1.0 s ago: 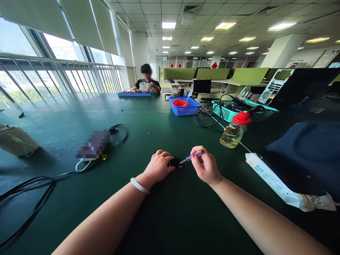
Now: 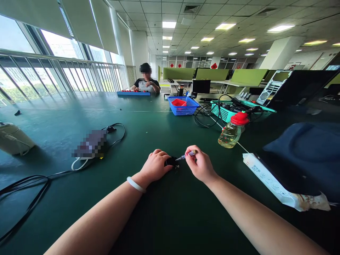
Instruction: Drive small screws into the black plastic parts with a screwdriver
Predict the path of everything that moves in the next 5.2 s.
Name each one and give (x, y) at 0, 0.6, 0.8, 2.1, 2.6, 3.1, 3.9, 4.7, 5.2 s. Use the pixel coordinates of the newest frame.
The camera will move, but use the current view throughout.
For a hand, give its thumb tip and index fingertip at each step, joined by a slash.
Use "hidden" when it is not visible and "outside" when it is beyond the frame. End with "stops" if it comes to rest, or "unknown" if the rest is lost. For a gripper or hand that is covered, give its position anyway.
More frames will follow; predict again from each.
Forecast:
small silver screwdriver: (185, 156) (193, 149) (192, 150) (191, 153) (191, 153) (191, 153) (190, 156) (187, 157) (187, 157)
black plastic housing: (169, 161) (161, 155) (161, 158) (173, 167) (171, 169) (135, 175) (68, 185) (71, 184) (73, 183)
small black component with metal contacts: (176, 167) (176, 167) (176, 167) hidden hidden hidden (47, 182) hidden hidden
left hand: (172, 166)/(172, 159) (163, 154)/(162, 150) (165, 158)/(160, 157) (178, 171)/(179, 167) (174, 174)/(174, 169) (99, 187)/(105, 179) (53, 181)/(52, 172) (66, 177)/(74, 170) (66, 184)/(74, 174)
right hand: (187, 153)/(187, 155) (196, 145)/(196, 147) (194, 146)/(194, 148) (194, 143)/(195, 148) (195, 142)/(196, 147) (195, 142)/(195, 147) (191, 148)/(191, 152) (189, 150)/(191, 153) (188, 150)/(190, 153)

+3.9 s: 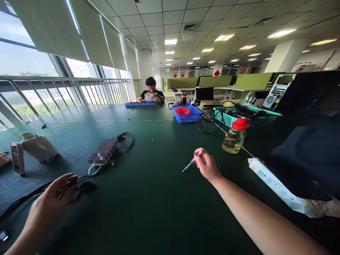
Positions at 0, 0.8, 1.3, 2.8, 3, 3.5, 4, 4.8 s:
left hand: (75, 184)/(73, 176) (85, 180)/(90, 175) (84, 187)/(90, 178) (82, 192)/(94, 182) (81, 190)/(94, 181) (80, 191)/(93, 181) (84, 189)/(88, 177) (168, 164)/(172, 162)

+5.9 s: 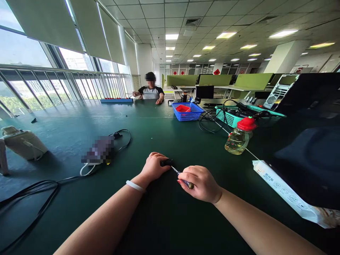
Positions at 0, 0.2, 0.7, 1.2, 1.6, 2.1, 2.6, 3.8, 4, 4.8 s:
small silver screwdriver: (182, 177) (182, 177) (179, 179) (177, 183) (181, 179) (181, 181) (182, 180) (185, 178) (186, 176) (190, 174)
right hand: (180, 179)/(178, 180) (180, 177)/(177, 180) (180, 182)/(177, 182) (175, 188)/(176, 187) (178, 180)/(177, 180) (177, 182)/(178, 184) (178, 179)/(178, 182) (181, 177)/(181, 180) (181, 175)/(182, 180) (184, 171)/(185, 177)

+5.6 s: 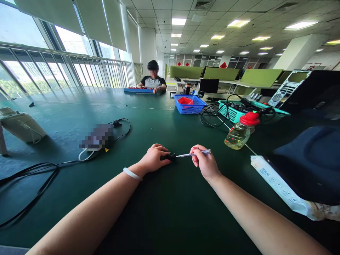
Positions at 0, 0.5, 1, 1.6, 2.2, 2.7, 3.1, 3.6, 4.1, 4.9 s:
small silver screwdriver: (193, 154) (190, 163) (185, 172) (189, 159) (191, 152) (190, 152) (195, 155) (189, 158) (178, 170) (189, 157)
small black component with metal contacts: (173, 156) (173, 156) (174, 156) (178, 151) (181, 146) stops
right hand: (192, 148)/(191, 154) (187, 160)/(185, 166) (179, 170)/(178, 173) (185, 155)/(183, 159) (190, 146)/(187, 153) (187, 147)/(185, 153) (194, 147)/(191, 155) (185, 154)/(183, 160) (173, 169)/(173, 170) (186, 155)/(184, 160)

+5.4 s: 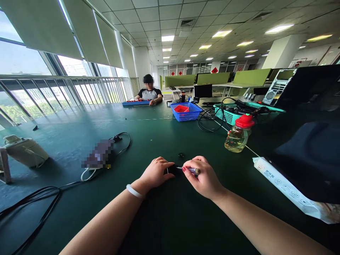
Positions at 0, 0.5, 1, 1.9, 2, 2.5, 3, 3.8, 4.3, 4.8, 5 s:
small silver screwdriver: (188, 169) (188, 170) (188, 168) (194, 166) (201, 160) (201, 151) (194, 153) (192, 156) (193, 159) stops
small black component with metal contacts: (181, 156) (181, 156) (181, 156) (181, 156) (181, 156) (181, 156) (180, 155) (179, 160) (177, 171) (178, 173) (178, 173)
left hand: (173, 176)/(175, 164) (174, 177)/(177, 166) (175, 177)/(178, 167) (177, 174)/(180, 164) (176, 171)/(179, 161) (167, 166)/(169, 161) (179, 174)/(182, 164) (175, 170)/(170, 171) (176, 175)/(176, 161) (177, 178)/(177, 170) (177, 178)/(178, 168)
right hand: (184, 167)/(185, 173) (183, 167)/(184, 173) (182, 166)/(183, 172) (193, 161)/(189, 168) (206, 153)/(198, 160) (201, 147)/(199, 149) (195, 150)/(192, 152) (194, 151)/(190, 155) (197, 150)/(192, 157) (200, 147)/(196, 156) (200, 147)/(196, 156)

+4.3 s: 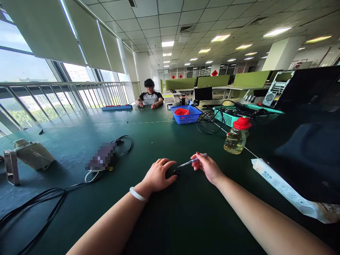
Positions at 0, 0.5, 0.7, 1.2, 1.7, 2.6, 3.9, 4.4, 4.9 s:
black plastic housing: (170, 172) (171, 174) (171, 174) (173, 174) (173, 173) (126, 190) (88, 194) stops
small black component with metal contacts: (177, 172) (179, 175) (179, 175) hidden hidden hidden (74, 193) hidden hidden
left hand: (176, 177)/(176, 163) (177, 179)/(177, 172) (177, 179)/(178, 169) (177, 176)/(181, 171) (175, 172)/(177, 172) (124, 191)/(129, 188) (74, 191)/(76, 186) (79, 186)/(81, 184) (91, 181)/(82, 193)

